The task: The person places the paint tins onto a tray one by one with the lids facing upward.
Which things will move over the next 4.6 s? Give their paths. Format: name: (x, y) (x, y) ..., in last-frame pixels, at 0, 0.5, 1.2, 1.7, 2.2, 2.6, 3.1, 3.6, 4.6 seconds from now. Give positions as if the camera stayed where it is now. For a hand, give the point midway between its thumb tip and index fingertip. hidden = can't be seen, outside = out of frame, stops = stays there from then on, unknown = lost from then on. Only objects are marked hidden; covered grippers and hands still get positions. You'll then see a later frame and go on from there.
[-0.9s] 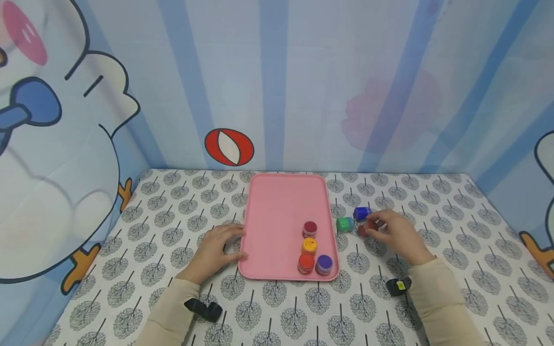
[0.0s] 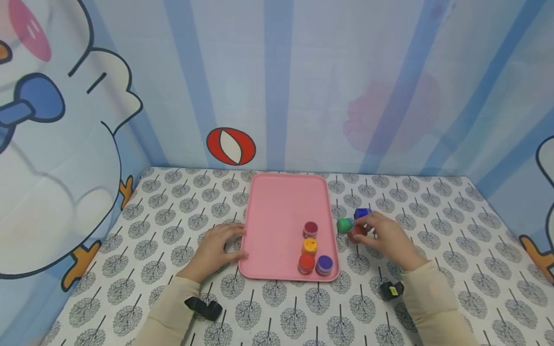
brown paint tin: (357, 233) (350, 235) (339, 240) (333, 243) (329, 245) stops
right hand: (347, 227) (340, 229) (329, 236) (324, 236) (322, 240) (321, 242) (321, 242) (323, 240) (339, 225)

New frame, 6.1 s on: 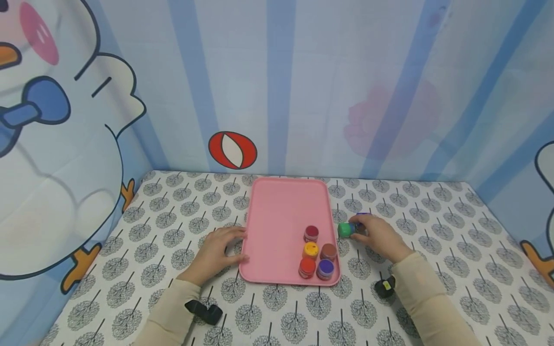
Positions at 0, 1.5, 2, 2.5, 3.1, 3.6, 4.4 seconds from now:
green paint tin: (346, 230) (345, 230) (338, 230) (331, 233) (329, 236) stops
right hand: (344, 225) (340, 224) (331, 225) (323, 228) (321, 231) (320, 231) (326, 224)

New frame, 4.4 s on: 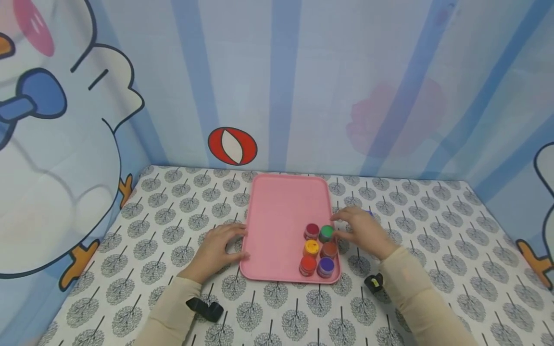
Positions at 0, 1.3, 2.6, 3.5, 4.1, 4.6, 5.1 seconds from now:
dark blue paint tin: (369, 213) (364, 217) (364, 218) (359, 217) (351, 215) (339, 213) (328, 217)
right hand: (326, 222) (353, 212) (359, 215) (353, 212) (345, 211) (334, 209) (324, 211)

